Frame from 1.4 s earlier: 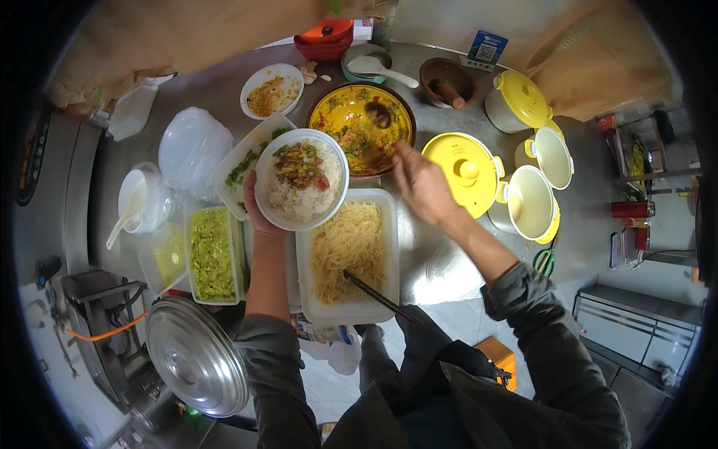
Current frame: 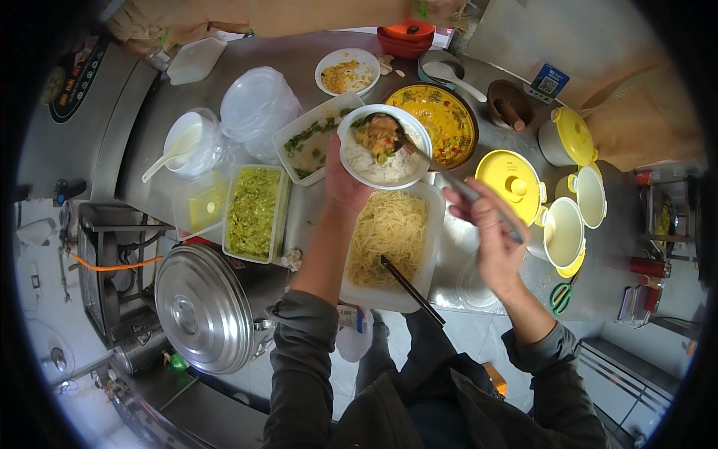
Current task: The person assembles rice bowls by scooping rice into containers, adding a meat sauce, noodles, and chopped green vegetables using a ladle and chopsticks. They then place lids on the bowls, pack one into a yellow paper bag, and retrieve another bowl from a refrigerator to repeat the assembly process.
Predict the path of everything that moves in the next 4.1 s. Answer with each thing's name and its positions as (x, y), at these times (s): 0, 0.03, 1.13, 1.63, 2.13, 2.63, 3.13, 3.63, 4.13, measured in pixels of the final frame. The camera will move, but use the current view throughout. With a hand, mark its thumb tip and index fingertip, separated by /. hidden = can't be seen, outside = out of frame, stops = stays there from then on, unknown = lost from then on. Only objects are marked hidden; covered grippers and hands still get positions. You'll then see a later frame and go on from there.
white plastic bowl of rice: (385, 147) (386, 147) (382, 158) (393, 163) (393, 169) (385, 170) (362, 157) (330, 173) (296, 248)
metal ladle: (440, 172) (432, 175) (423, 179) (418, 191) (427, 189) (440, 185) (476, 145) (428, 149) (431, 168)
left hand: (336, 134)/(362, 118) (336, 134)/(363, 118) (328, 145)/(360, 131) (336, 145)/(371, 133) (336, 148)/(376, 138) (329, 151)/(364, 142) (313, 145)/(336, 133) (285, 167)/(310, 155) (251, 258)/(276, 225)
right hand: (481, 202)/(468, 182) (471, 209)/(460, 187) (458, 240)/(450, 225) (442, 245)/(437, 226) (452, 243)/(445, 228) (466, 243)/(460, 228) (507, 170)/(490, 156) (440, 179)/(437, 162) (431, 195)/(437, 174)

